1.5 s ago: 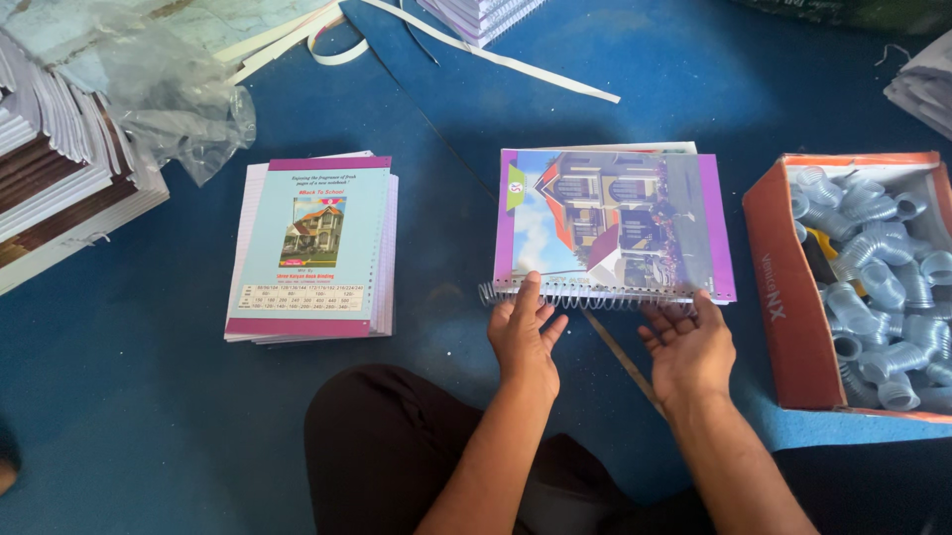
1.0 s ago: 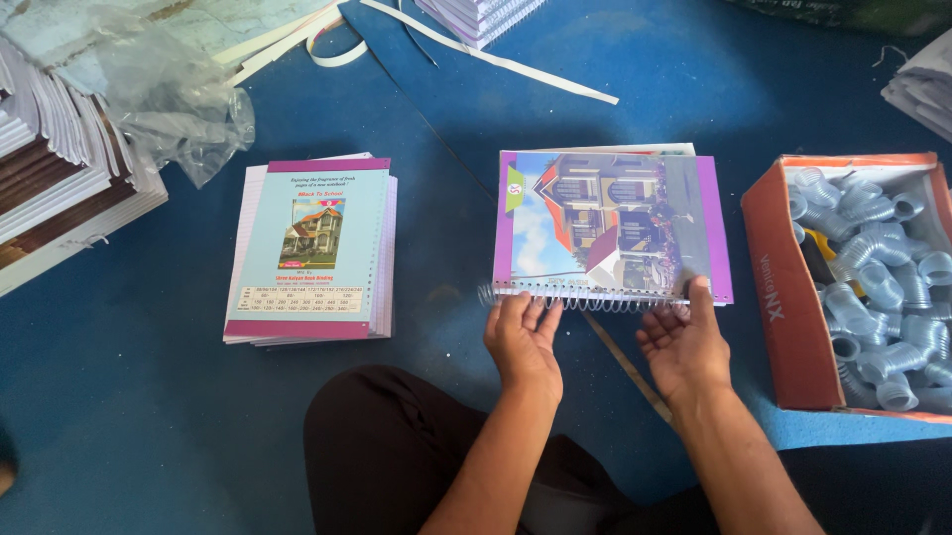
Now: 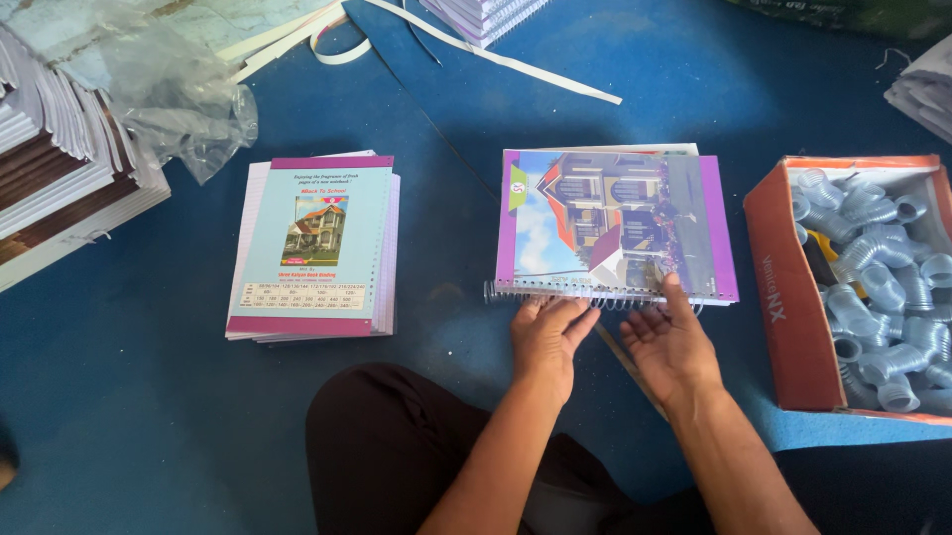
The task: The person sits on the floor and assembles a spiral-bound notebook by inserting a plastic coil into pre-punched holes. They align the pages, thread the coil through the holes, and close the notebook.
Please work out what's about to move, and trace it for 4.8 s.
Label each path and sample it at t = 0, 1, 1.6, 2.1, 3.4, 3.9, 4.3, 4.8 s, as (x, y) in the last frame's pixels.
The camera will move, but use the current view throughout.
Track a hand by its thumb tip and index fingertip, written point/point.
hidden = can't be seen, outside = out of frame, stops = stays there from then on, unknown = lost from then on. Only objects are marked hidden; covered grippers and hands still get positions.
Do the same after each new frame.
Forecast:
left hand: (578, 296)/(568, 283) (517, 274)/(517, 279) (531, 268)/(536, 275) (527, 273)/(530, 275) (578, 284)/(571, 293) (511, 286)/(513, 278) (518, 269)/(520, 284) (536, 282)/(533, 283)
right hand: (674, 279)/(651, 297) (654, 298)/(650, 287) (707, 295)/(672, 291) (703, 297)/(680, 292) (611, 296)/(607, 287) (634, 285)/(620, 289) (662, 300)/(651, 293) (666, 271)/(646, 296)

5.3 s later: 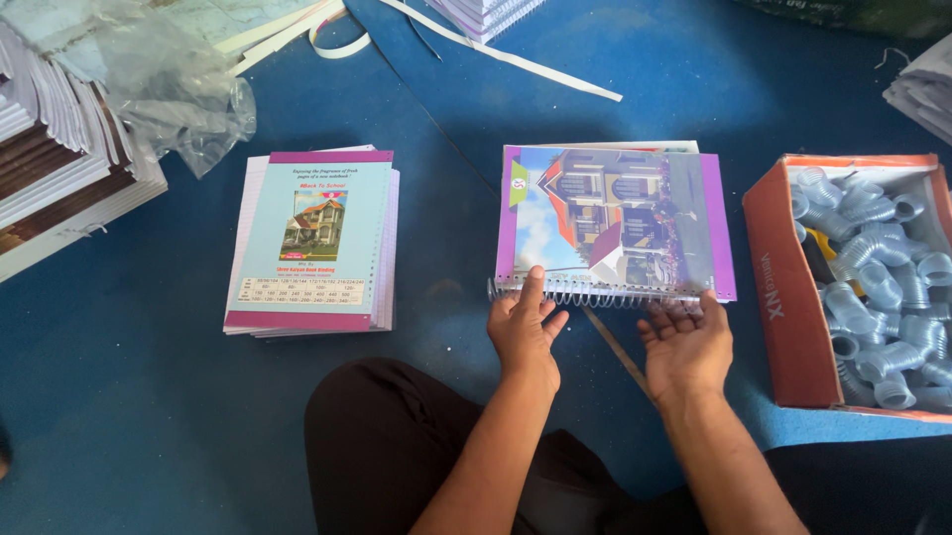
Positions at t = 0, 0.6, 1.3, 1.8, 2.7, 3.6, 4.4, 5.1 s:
left hand: (539, 268)/(534, 285) (518, 276)/(523, 274) (523, 261)/(532, 273) (584, 282)/(575, 290) (521, 271)/(526, 276) (536, 279)/(532, 283) (579, 283)/(572, 282) (530, 278)/(530, 280)
right hand: (712, 292)/(684, 290) (718, 278)/(689, 284) (625, 290)/(622, 286) (633, 286)/(621, 280) (676, 295)/(665, 285) (685, 283)/(656, 287) (646, 286)/(630, 282) (669, 284)/(658, 287)

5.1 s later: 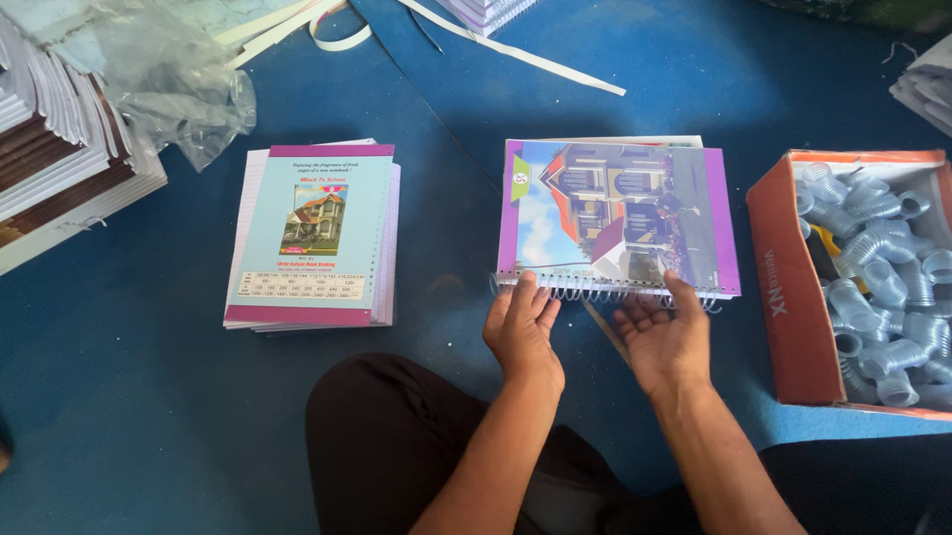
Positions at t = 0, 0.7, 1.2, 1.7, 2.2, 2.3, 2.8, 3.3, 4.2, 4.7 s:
left hand: (530, 275)/(530, 277) (543, 280)/(534, 268) (544, 265)/(539, 274) (523, 270)/(526, 270) (529, 269)/(529, 274) (529, 267)/(529, 270) (539, 277)/(539, 271) (548, 266)/(552, 277) (543, 277)/(545, 276) (535, 265)/(533, 284)
right hand: (670, 280)/(660, 283) (689, 264)/(672, 277) (732, 286)/(698, 278) (730, 280)/(699, 278) (704, 267)/(657, 282) (666, 281)/(637, 285) (637, 273)/(625, 283) (612, 290)/(611, 282) (649, 275)/(640, 282) (701, 286)/(676, 278)

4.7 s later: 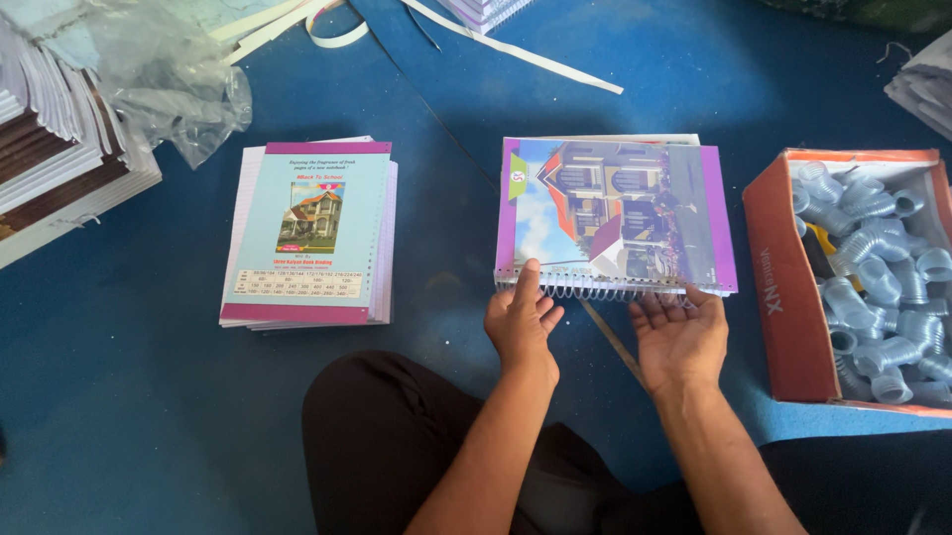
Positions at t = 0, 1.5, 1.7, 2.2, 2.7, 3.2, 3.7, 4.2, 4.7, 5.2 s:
left hand: (533, 264)/(532, 283) (526, 269)/(530, 271) (518, 273)/(518, 264) (528, 264)/(527, 273) (545, 267)/(539, 279) (520, 265)/(524, 279) (575, 275)/(567, 269) (571, 271)/(567, 275) (580, 272)/(577, 285) (561, 274)/(559, 265)
right hand: (698, 285)/(673, 277) (726, 273)/(696, 278) (721, 271)/(682, 284) (624, 287)/(623, 282) (604, 291)/(603, 274) (615, 280)/(605, 278) (628, 270)/(612, 282) (669, 278)/(651, 278) (674, 277)/(658, 276) (678, 267)/(661, 279)

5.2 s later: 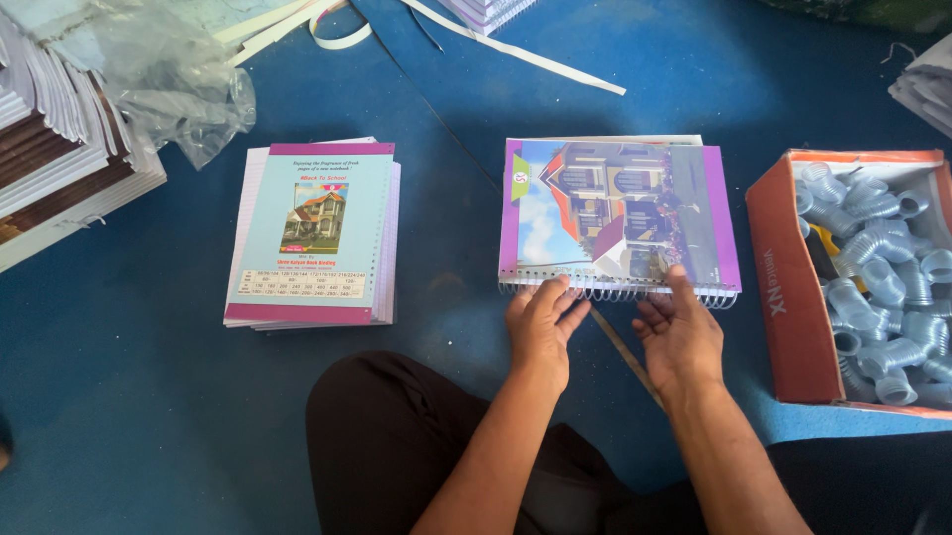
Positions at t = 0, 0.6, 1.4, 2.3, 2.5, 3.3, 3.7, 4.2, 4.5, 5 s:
purple notebook with house picture cover: (617, 215) (617, 215) (617, 215) (617, 215) (617, 215) (617, 215) (638, 211) (644, 190) (668, 178) (666, 243)
clear plastic spiral coil: (616, 290) (615, 288) (615, 290) (613, 288) (615, 289) (617, 287) (637, 275) (644, 224) (665, 187) (686, 177)
left hand: (562, 275)/(560, 266) (561, 277)/(557, 269) (509, 271)/(517, 274) (562, 268)/(560, 282) (554, 271)/(560, 269) (509, 259)/(523, 266) (509, 256)/(513, 233) (530, 241)/(506, 200) (535, 199)/(512, 169) (531, 201)/(515, 174)
right hand: (679, 268)/(662, 281) (737, 280)/(708, 273) (739, 269)/(703, 278) (702, 281)/(680, 272) (699, 273)/(681, 280) (702, 272)/(691, 278) (764, 266)/(772, 240) (755, 251)/(770, 200) (783, 209)/(804, 180) (820, 216)/(826, 188)

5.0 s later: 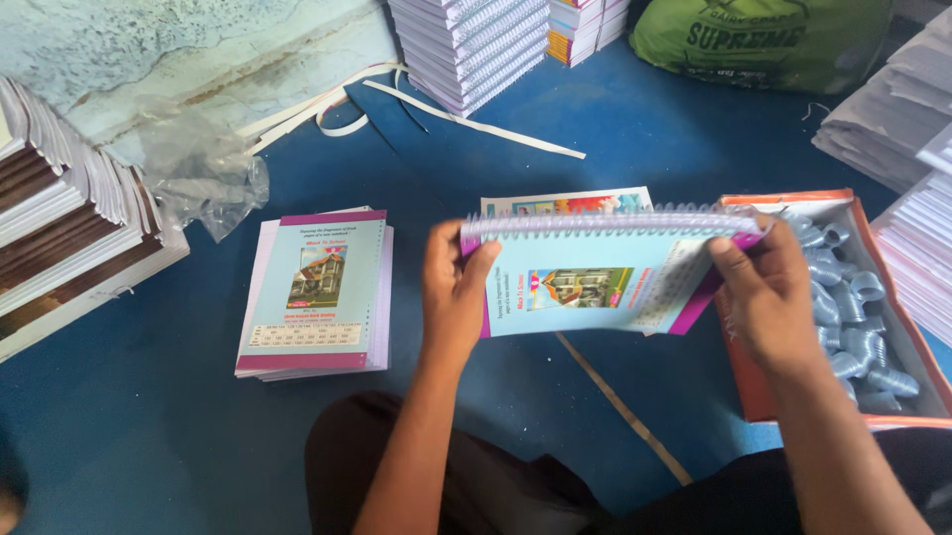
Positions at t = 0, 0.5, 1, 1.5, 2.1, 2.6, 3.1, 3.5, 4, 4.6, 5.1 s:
purple notebook with house picture cover: (602, 272) (576, 303) (571, 302) (574, 304) (551, 300) stops
clear plastic spiral coil: (613, 220) (581, 276) (577, 270) (580, 270) (561, 269) stops
left hand: (493, 244)/(480, 224) (500, 292)/(479, 260) (495, 306)/(485, 281) (490, 315)/(482, 267) (655, 294)/(668, 255) (692, 274)/(686, 256) (687, 270)/(675, 262) (683, 271)/(684, 255) (685, 270)/(684, 251) (683, 263)/(688, 247) (680, 266)/(681, 264)
right hand: (723, 245)/(725, 223) (676, 299)/(681, 256) (647, 292)/(654, 270) (657, 293)/(662, 271) (664, 294)/(658, 273) (672, 299)/(655, 278) (703, 267)/(690, 264) (704, 267)/(688, 265) (698, 266)/(683, 264) (696, 264)/(681, 264) (704, 260)/(688, 259)

